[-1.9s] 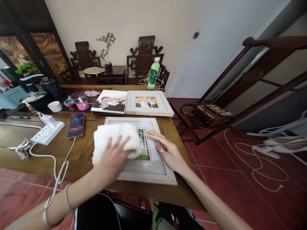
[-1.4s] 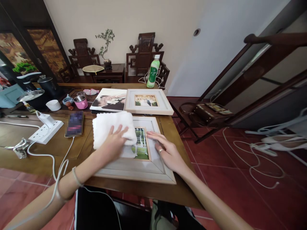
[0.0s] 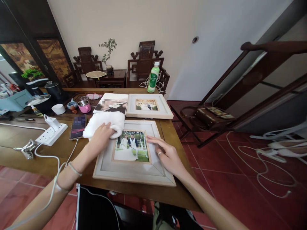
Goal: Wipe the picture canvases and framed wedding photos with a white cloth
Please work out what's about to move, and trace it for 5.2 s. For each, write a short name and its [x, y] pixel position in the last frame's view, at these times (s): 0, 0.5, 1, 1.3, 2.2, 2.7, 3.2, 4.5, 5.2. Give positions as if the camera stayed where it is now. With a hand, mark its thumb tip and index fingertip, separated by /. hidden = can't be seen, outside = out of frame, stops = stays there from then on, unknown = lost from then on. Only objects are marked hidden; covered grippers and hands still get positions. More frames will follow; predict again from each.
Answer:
white cloth: [105, 125] [102, 147] [105, 120] [103, 138] [129, 162] [99, 150] [111, 131] [128, 165] [124, 134]
left hand: [106, 134]/[115, 135] [103, 162]/[115, 159] [107, 130]/[116, 127] [105, 151]/[114, 148] [137, 184]/[141, 181] [100, 169]/[110, 168] [113, 146]/[124, 143] [130, 193]/[146, 177] [131, 154]/[137, 149]

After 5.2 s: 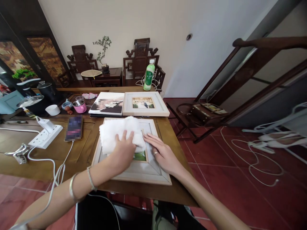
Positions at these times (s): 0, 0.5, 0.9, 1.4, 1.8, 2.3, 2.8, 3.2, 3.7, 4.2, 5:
white cloth: [121, 134] [125, 132] [133, 139] [133, 143] [131, 122] [91, 129] [95, 134] [96, 132] [98, 142] [99, 134] [106, 125]
left hand: [129, 154]/[135, 148] [131, 147]/[140, 139] [143, 159]/[149, 152] [143, 163]/[145, 157] [141, 133]/[144, 130] [100, 135]/[107, 134] [100, 144]/[110, 138] [99, 142]/[109, 139] [96, 160]/[112, 155] [99, 149]/[112, 143] [111, 137]/[120, 132]
right hand: [154, 150]/[142, 139] [155, 149]/[146, 134] [157, 148]/[152, 131] [155, 147]/[148, 134] [156, 148]/[149, 134] [156, 151]/[143, 147] [155, 149]/[145, 144] [154, 150]/[142, 139] stops

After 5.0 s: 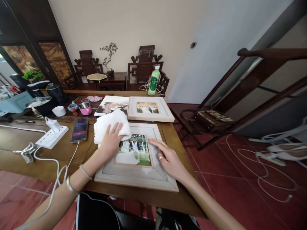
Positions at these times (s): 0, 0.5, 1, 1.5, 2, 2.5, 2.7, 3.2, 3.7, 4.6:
white cloth: [112, 128] [119, 168] [120, 127] [131, 169] [138, 126] [125, 123] [112, 122] [103, 171] [112, 139] [114, 124]
left hand: [116, 140]/[124, 135] [133, 194]/[138, 182] [124, 140]/[132, 137] [139, 201]/[148, 186] [141, 139]/[154, 134] [128, 137]/[136, 133] [114, 135]/[122, 132] [115, 199]/[120, 188] [115, 153]/[122, 150] [116, 138]/[125, 134]

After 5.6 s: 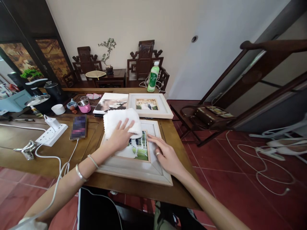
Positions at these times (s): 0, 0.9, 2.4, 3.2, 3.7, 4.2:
white cloth: [122, 124] [131, 124] [135, 152] [116, 155] [139, 169] [101, 164]
left hand: [127, 138]/[135, 133] [138, 137]/[144, 133] [144, 176]/[146, 170] [123, 178]/[128, 174] [154, 197]/[153, 191] [110, 185]/[116, 184]
right hand: [158, 151]/[145, 140] [158, 151]/[146, 139] [158, 148]/[150, 133] [157, 147]/[148, 136] stops

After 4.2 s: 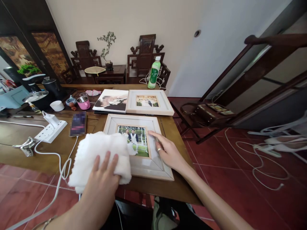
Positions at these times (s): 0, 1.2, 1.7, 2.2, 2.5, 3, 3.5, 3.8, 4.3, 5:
white cloth: [101, 160] [107, 151] [109, 125] [109, 148] [126, 114] [123, 115] [108, 120] [130, 119] [103, 117] [105, 158]
left hand: [111, 181]/[117, 180] [112, 170]/[123, 164] [109, 136]/[121, 134] [105, 170]/[126, 161] [127, 128]/[140, 122] [123, 126]/[131, 126] [114, 128]/[119, 127] [133, 132]/[142, 129] [106, 126]/[114, 124] [113, 181]/[119, 178]

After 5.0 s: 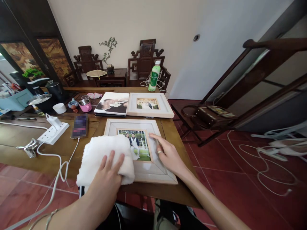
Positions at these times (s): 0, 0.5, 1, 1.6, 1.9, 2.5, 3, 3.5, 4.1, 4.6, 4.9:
white cloth: [106, 160] [114, 123] [129, 175] [124, 121] [122, 146] [124, 119] [127, 156] [131, 127] [136, 128] [136, 139] [139, 164]
left hand: [113, 183]/[120, 180] [117, 136]/[126, 131] [132, 210]/[144, 202] [130, 135]/[136, 134] [132, 168]/[136, 162] [127, 128]/[136, 126] [131, 183]/[140, 174] [138, 140]/[145, 137] [143, 141]/[148, 139] [142, 159]/[147, 155] [154, 198]/[156, 185]

